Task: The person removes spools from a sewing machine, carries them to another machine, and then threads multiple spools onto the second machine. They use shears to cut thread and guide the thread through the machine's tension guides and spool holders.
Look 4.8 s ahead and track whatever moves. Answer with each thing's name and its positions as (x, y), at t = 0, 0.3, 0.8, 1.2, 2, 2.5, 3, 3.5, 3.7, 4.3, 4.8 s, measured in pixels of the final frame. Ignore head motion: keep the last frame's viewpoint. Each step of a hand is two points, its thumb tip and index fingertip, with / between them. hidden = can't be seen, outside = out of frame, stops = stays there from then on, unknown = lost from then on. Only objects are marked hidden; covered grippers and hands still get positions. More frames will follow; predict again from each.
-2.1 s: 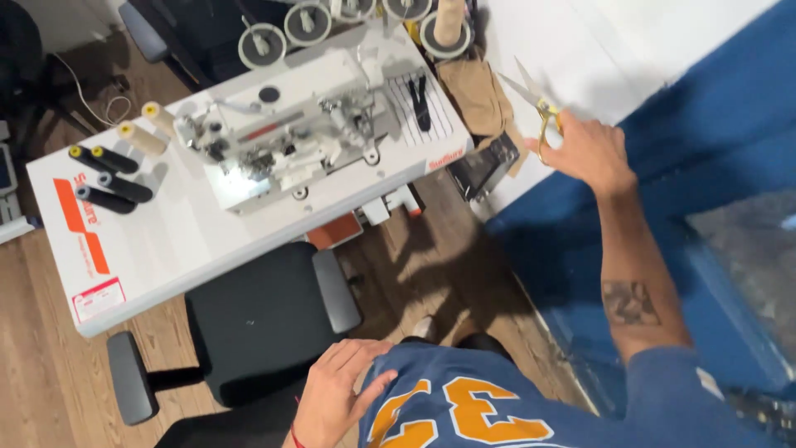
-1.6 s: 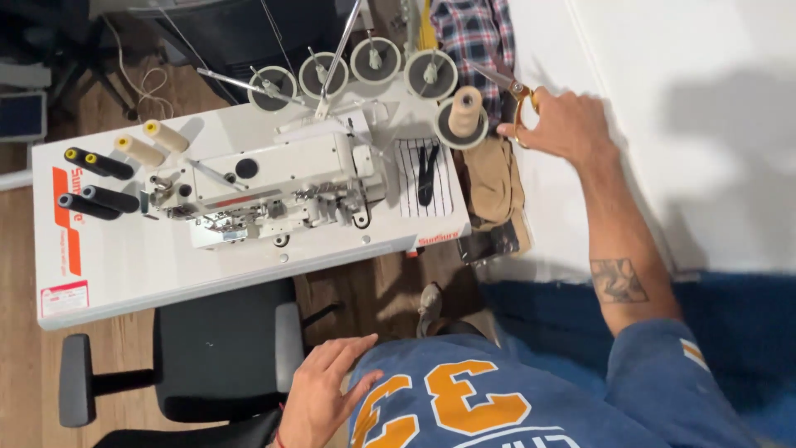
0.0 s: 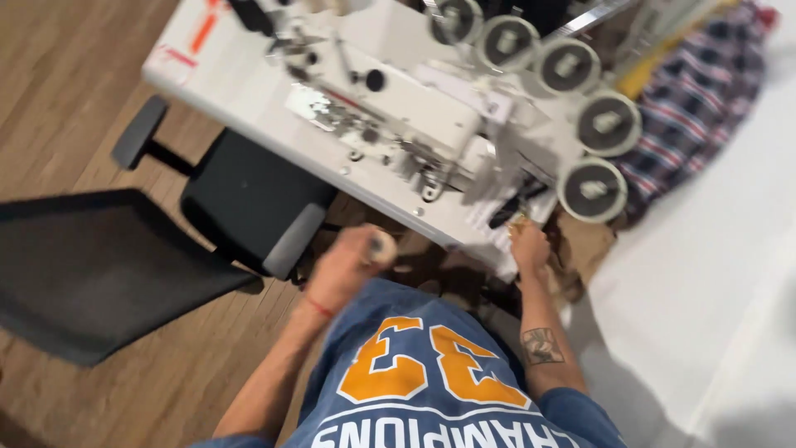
gold-handled shears: (519, 219) (523, 215) (531, 258) hidden hidden hidden hidden (543, 215) stops
large beige thread spool: (379, 248) (130, 172) (194, 21) outside outside stops
black thread spool with grey core: (252, 15) (252, 15) (252, 15) (252, 15) (251, 13) outside (391, 108) (584, 346) (591, 330) (636, 319) (651, 348)
left hand: (379, 268)/(375, 236) (138, 183)/(94, 160) outside outside (247, 26)/(254, 5) outside (340, 147)/(327, 79) (521, 324)/(558, 339) (542, 307)/(571, 327) (637, 284)/(656, 265) (630, 232)/(634, 238)
right hand: (509, 225)/(521, 232) (504, 223)/(518, 226) (520, 249)/(541, 255) (499, 301)/(509, 317) (495, 282)/(501, 298) (453, 257)/(457, 252) (424, 221)/(481, 165) (615, 287)/(615, 284) (618, 370)/(627, 259) (676, 336)/(616, 274) (677, 379)/(622, 330)

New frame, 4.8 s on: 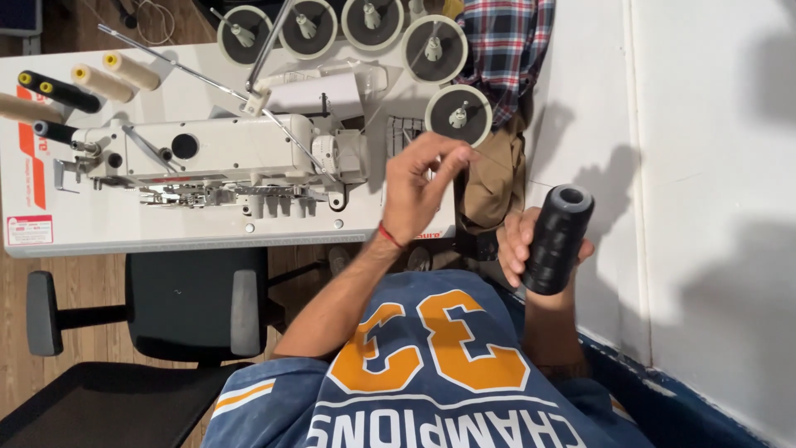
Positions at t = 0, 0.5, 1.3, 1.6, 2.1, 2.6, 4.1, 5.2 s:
black thread spool with grey core: (556, 239) (511, 118) (465, 106) stops
left hand: (467, 150)/(475, 152) (495, 157)/(497, 154) (493, 154)/(499, 156) (496, 176)/(505, 181) (492, 176)/(497, 184) (482, 212)/(474, 196) (487, 218)/(494, 200) (482, 159)/(484, 165)
right hand: (589, 255)/(525, 237) (493, 140)/(516, 99) (502, 149)/(510, 147) (507, 161)/(492, 179) (506, 154)/(502, 153) (497, 126)/(493, 130) (508, 51)/(506, 55) (485, 183)/(464, 193)

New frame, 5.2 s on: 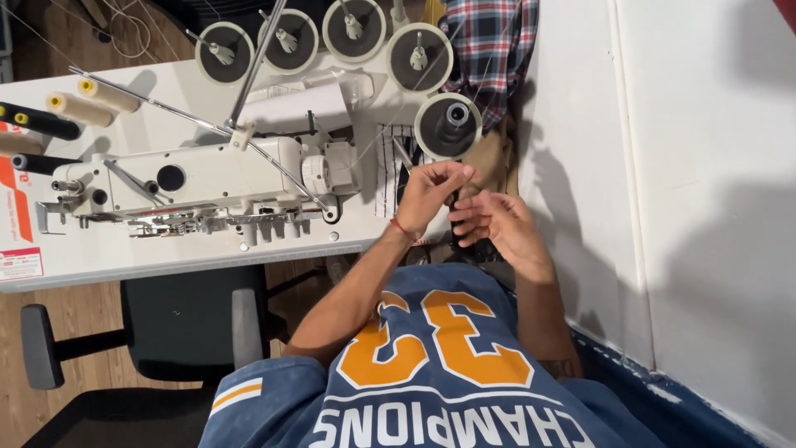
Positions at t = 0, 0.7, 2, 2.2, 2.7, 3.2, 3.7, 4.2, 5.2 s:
left hand: (473, 171)/(475, 176) (453, 155)/(458, 156) (444, 147)/(448, 152) (446, 151)/(450, 155) (444, 151)/(450, 155) (443, 146)/(451, 150) (443, 143)/(450, 148) (455, 118)/(446, 84) (476, 131)/(472, 109)
right hand: (477, 195)/(457, 205) (518, 199)/(507, 195) (442, 162)/(442, 167) (450, 182)/(443, 183) (479, 186)/(475, 174) (449, 201)/(445, 197) (450, 202)/(443, 201) (485, 139)/(478, 138) (483, 140)/(490, 134)

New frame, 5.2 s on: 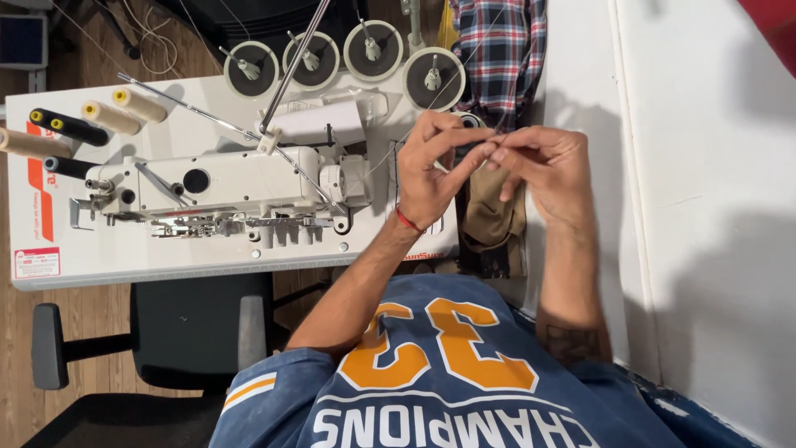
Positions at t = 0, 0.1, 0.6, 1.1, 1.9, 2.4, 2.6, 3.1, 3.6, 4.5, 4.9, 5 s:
left hand: (489, 143)/(486, 122) (480, 159)/(471, 144) (547, 194)/(560, 119) (517, 165)/(523, 152) (513, 167)/(508, 143) (498, 160)/(506, 147) (494, 156)/(496, 147) (496, 169)/(508, 162) (492, 162)/(494, 149) (497, 164)/(498, 160) (498, 172)/(499, 170) (498, 167)/(499, 169)
right hand: (495, 153)/(502, 148) (498, 163)/(502, 158) (545, 172)/(560, 163) (534, 184)/(572, 115) (544, 135)/(556, 135) (566, 133)/(577, 136) (558, 108)/(567, 119) (512, 154)/(516, 166) (531, 185)/(511, 165) (504, 162)/(514, 152) (510, 157)/(522, 144) (513, 159)/(530, 143)

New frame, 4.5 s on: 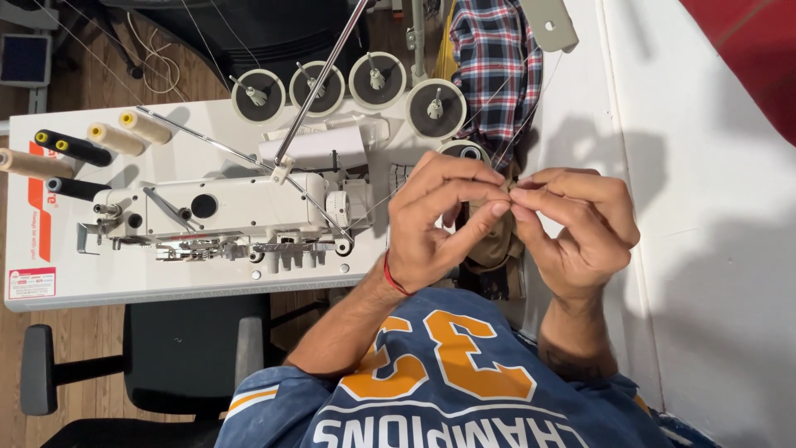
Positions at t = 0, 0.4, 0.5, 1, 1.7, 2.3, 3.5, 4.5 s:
left hand: (506, 199)/(508, 195) (507, 205)/(508, 204) (508, 202)/(509, 203) (509, 202)/(509, 194) (498, 194)/(499, 186) (493, 192)/(495, 188) (461, 402)/(485, 368) (65, 178)/(46, 173)
right hand: (512, 195)/(521, 187) (518, 192)/(529, 179) (521, 193)/(536, 179) (518, 189)/(527, 185) (579, 184)/(572, 185) (584, 177)/(577, 180) (554, 131)/(553, 127) (469, 250)/(465, 243)

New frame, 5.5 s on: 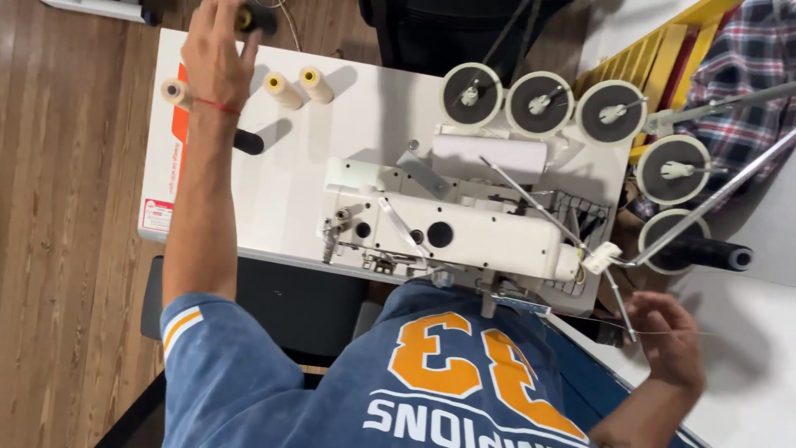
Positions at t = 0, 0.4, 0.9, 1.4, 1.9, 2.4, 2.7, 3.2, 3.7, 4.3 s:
black thread spool with yellow core: (255, 19) (460, 52) (558, 74) (565, 64) (580, 66) (577, 70) (559, 84) (543, 99) (578, 100) (578, 100)
left hand: (259, 37)/(245, 7) (448, 44)/(443, 16) (562, 57)/(543, 50) (579, 58)/(559, 40) (600, 64)/(579, 38) (599, 76)/(594, 38) (565, 96)/(575, 63) (526, 113)/(562, 87) (562, 102)/(586, 80) (585, 134)/(580, 134)
right hand: (648, 313)/(637, 301) (613, 230)/(597, 213) (570, 106)/(581, 78) (594, 101)/(590, 104) (622, 113)/(621, 119) (572, 131)/(561, 132) (558, 141)/(560, 134) (551, 151)/(545, 145) (577, 113)/(563, 103) (566, 141)/(564, 135)

